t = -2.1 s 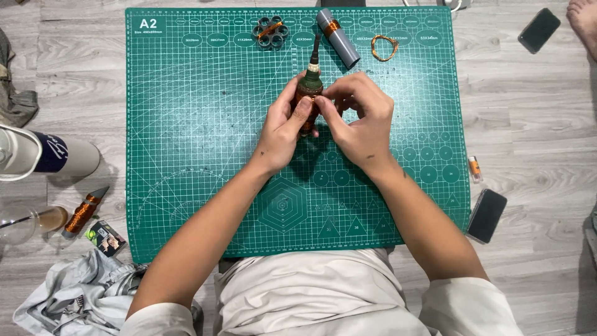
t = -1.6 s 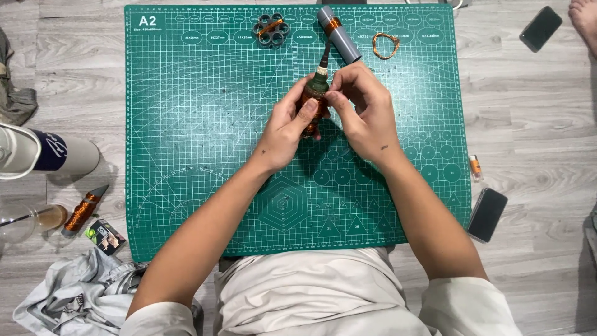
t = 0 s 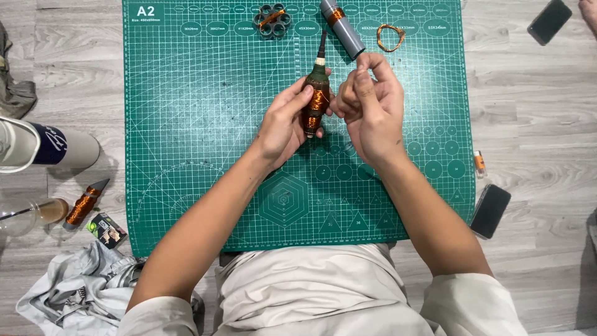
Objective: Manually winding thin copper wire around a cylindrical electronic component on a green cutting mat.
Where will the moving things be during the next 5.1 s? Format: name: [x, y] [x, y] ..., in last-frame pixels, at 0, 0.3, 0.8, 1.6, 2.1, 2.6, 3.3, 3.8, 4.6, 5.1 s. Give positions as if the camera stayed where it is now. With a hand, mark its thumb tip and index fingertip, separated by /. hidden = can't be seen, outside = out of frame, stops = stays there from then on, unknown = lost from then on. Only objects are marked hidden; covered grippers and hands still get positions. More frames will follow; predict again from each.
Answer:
copper-wound cylindrical armature: [316, 93] [313, 91] [313, 94] [288, 77] [284, 66] [277, 67] [330, 91] [327, 92] [321, 83] [308, 67]
left hand: [311, 88]/[330, 70] [305, 84]/[326, 69] [309, 87]/[328, 73] [285, 68]/[299, 48] [271, 60]/[290, 41] [282, 74]/[279, 41] [336, 111]/[329, 100] [298, 77]/[330, 59] [309, 77]/[333, 67] [299, 71]/[317, 62]
right hand: [356, 72]/[357, 68] [340, 79]/[338, 75] [341, 76]/[340, 73] [372, 77]/[376, 59] [321, 104]/[320, 92] [308, 108]/[291, 108] [345, 96]/[330, 106] [325, 115]/[321, 81] [327, 94]/[359, 75] [356, 75]/[341, 69]

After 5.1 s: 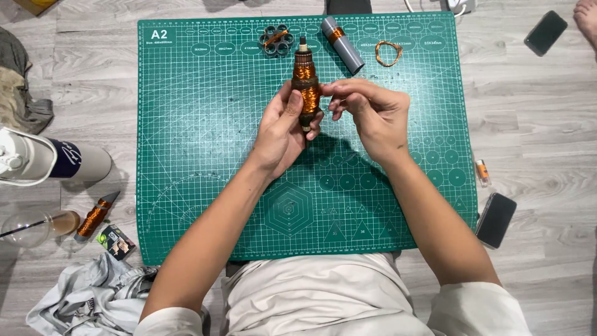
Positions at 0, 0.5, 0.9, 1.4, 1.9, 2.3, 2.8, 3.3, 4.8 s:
copper-wound cylindrical armature: [306, 88] [311, 92] [315, 93] [313, 91] [308, 90] [307, 95] [308, 96] [312, 100] [312, 100]
left hand: [297, 92]/[314, 83] [307, 94]/[322, 88] [307, 96]/[324, 88] [303, 95]/[320, 82] [299, 94]/[318, 79] [292, 97]/[321, 83] [294, 98]/[323, 82] [301, 105]/[327, 85] [301, 105]/[323, 88]
right hand: [350, 94]/[337, 89] [374, 81]/[349, 94] [371, 80]/[352, 64] [360, 88]/[362, 84] [335, 92]/[343, 94] [338, 99]/[334, 98] [343, 93]/[341, 99] [339, 103]/[333, 105] [332, 101]/[328, 104]

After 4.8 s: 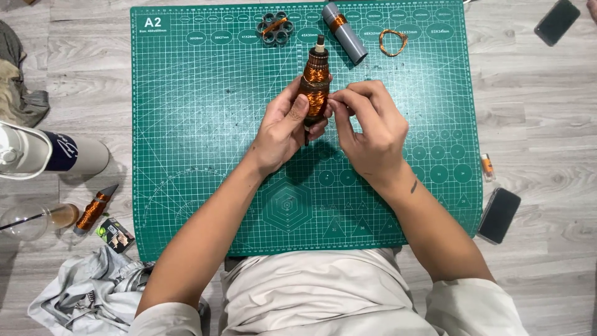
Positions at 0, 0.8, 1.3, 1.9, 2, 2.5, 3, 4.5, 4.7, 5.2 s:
left hand: [303, 95]/[327, 77] [303, 96]/[328, 84] [305, 95]/[329, 82] [309, 93]/[331, 79] [307, 93]/[330, 78] [309, 92]/[330, 76] [304, 93]/[328, 79] [306, 92]/[326, 80] [310, 94]/[329, 78] [320, 101]/[330, 79]

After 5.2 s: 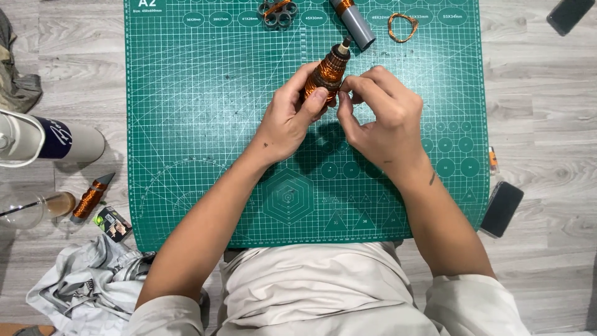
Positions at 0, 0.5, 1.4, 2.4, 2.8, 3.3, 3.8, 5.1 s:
left hand: [324, 91]/[335, 67] [318, 85]/[334, 75] [317, 83]/[339, 71] [316, 82]/[337, 70] [318, 82]/[339, 71] [315, 78]/[336, 72] [313, 77]/[334, 73] [331, 92]/[339, 70]
right hand: [345, 91]/[341, 86] [339, 91]/[344, 86] [341, 85]/[340, 89] [339, 84]/[338, 90] [342, 81]/[341, 84] [339, 80]/[343, 87] [335, 81]/[337, 92] [347, 95]/[358, 79]

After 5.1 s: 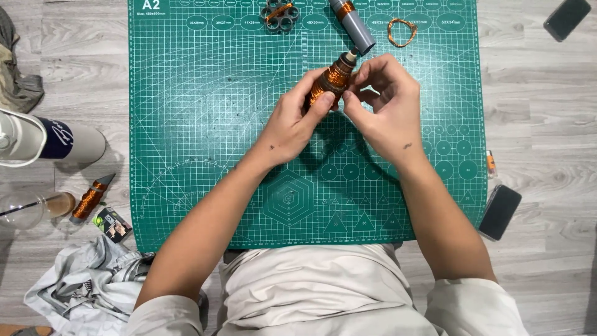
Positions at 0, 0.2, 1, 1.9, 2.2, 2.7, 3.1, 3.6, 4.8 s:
copper-wound cylindrical armature: [329, 86] [331, 89] [316, 78] [318, 79] [316, 76] [316, 76] [317, 77] [322, 81] [298, 67]
left hand: [332, 95]/[339, 74] [334, 96]/[339, 74] [315, 82]/[329, 79] [316, 83]/[331, 81] [315, 79]/[329, 76] [310, 78]/[329, 75] [315, 79]/[332, 73] [325, 89]/[333, 73] [290, 63]/[311, 59]
right hand: [346, 98]/[358, 83] [344, 97]/[368, 95] [340, 93]/[343, 88] [330, 93]/[337, 80] [337, 90]/[340, 88] [332, 83]/[335, 81] [334, 85]/[334, 87] [342, 84]/[340, 82] [330, 83]/[319, 78]

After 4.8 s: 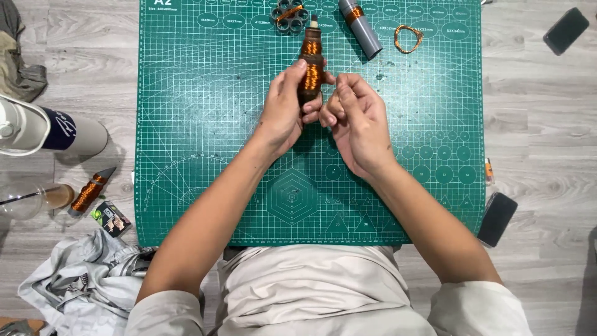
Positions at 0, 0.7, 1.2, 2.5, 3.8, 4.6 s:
copper-wound cylindrical armature: [311, 67] [306, 71] [311, 78] [307, 79] [302, 82] [302, 83]
left hand: [304, 64]/[323, 60] [303, 67]/[323, 64] [317, 76]/[327, 76] [310, 73]/[331, 76] [298, 79]/[321, 76] [303, 91]/[323, 84]
right hand: [343, 84]/[332, 79] [318, 106]/[329, 88] [327, 92]/[318, 92] [334, 97]/[322, 102] [327, 102]/[319, 103] [328, 103]/[319, 105]

